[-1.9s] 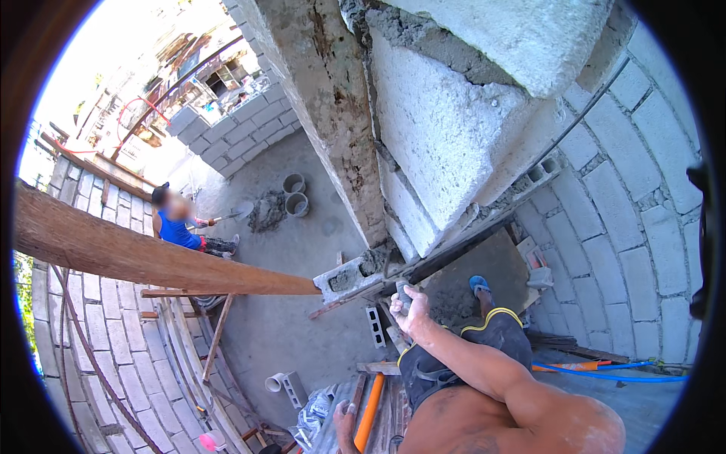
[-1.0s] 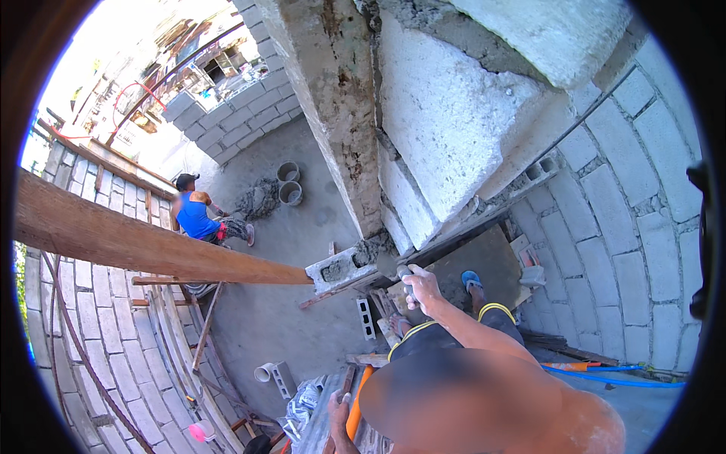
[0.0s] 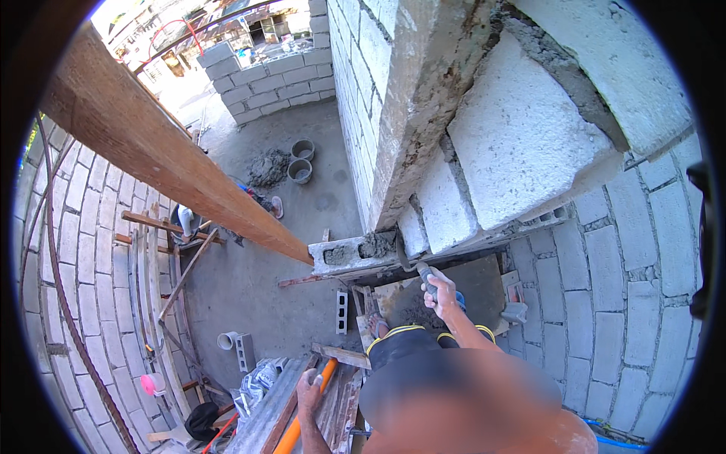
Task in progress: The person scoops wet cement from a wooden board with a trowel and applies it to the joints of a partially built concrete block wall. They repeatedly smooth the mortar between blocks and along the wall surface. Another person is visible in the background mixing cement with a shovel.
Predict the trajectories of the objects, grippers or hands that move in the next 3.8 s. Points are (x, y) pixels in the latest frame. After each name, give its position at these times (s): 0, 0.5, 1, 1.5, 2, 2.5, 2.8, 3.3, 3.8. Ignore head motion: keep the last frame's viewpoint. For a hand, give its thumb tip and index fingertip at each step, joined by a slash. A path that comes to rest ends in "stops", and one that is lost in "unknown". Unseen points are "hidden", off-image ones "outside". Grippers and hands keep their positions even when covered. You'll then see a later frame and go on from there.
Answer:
metal trowel with grey handle: (407, 263) (395, 280) (388, 273) (384, 263) (393, 274) (403, 278) (403, 257) (395, 245) (391, 241)
left hand: (320, 379)/(314, 372) (324, 385)/(318, 378) (325, 394)/(318, 388) (321, 376)/(315, 369) (317, 384)/(311, 378) (322, 382)/(315, 375) (325, 373)/(319, 366) (310, 379)/(305, 373) (310, 380)/(306, 373)
right hand: (428, 278)/(423, 269) (426, 288)/(418, 280) (424, 286)/(415, 274) (398, 279)/(393, 269) (419, 287)/(413, 279) (432, 287)/(424, 282) (407, 262)/(409, 261) (391, 253)/(394, 254) (390, 239)/(397, 236)

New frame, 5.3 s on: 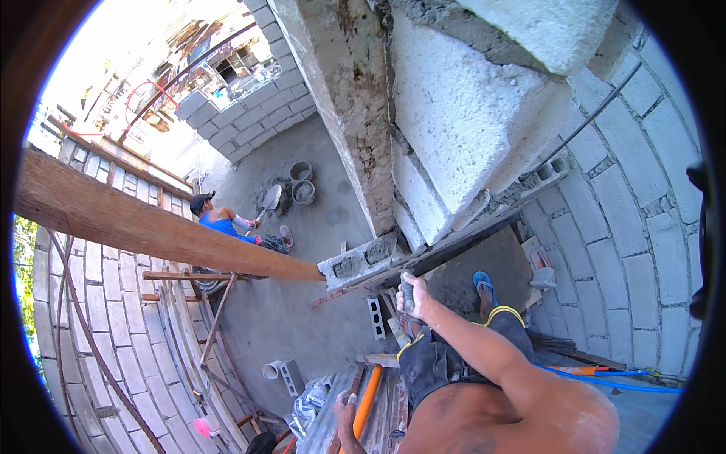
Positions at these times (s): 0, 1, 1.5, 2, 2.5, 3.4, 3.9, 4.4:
metal trowel with grey handle: (404, 276) (400, 226) (382, 235) (392, 234) (391, 241) (427, 275) (409, 269) (407, 243)
left hand: (354, 397)/(348, 392) (367, 400)/(360, 396) (373, 401)/(367, 397) (398, 388)/(392, 386) (385, 390)/(378, 387) (367, 380)/(360, 375) (373, 391)/(365, 385) (363, 387)/(357, 382)
right hand: (408, 275)/(403, 287) (403, 214)/(400, 216) (369, 229)/(378, 228) (373, 203)/(386, 218) (376, 221)/(391, 220) (453, 301)/(445, 290) (422, 283)/(423, 272) (387, 243)/(394, 236)

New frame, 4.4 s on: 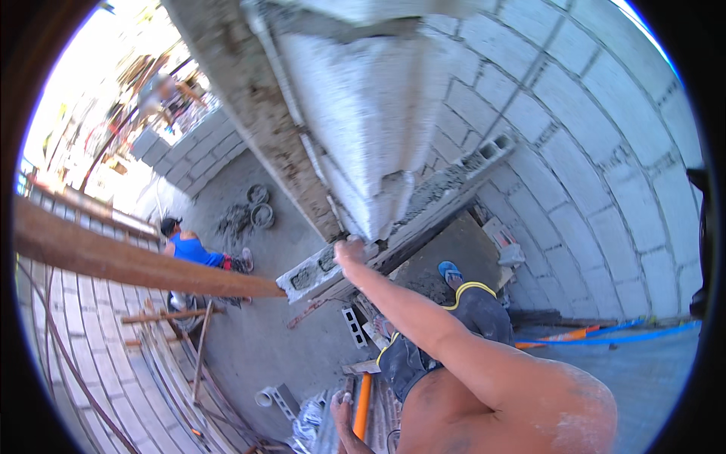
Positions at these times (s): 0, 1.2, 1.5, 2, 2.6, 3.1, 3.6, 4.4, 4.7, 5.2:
metal trowel with grey handle: (356, 244) (475, 226) (476, 223) (436, 275) (450, 242) (435, 284) (452, 296) (410, 247) (397, 239) (398, 249)
left hand: (346, 394)/(340, 390) (466, 334)/(465, 334) (484, 294)/(486, 294) (470, 289)/(468, 288) (474, 280)/(470, 279) (472, 277)/(467, 278) (464, 304)/(462, 304) (463, 288)/(461, 287) (460, 293)/(456, 291) (455, 295)/(452, 293)
right hand: (336, 246)/(343, 239) (485, 229)/(466, 217) (482, 236)/(469, 230) (451, 268)/(441, 266) (460, 234)/(449, 236) (442, 274)/(433, 276) (456, 279)/(445, 286) (435, 260)/(430, 249) (421, 250)/(416, 241) (418, 257)/(409, 248)

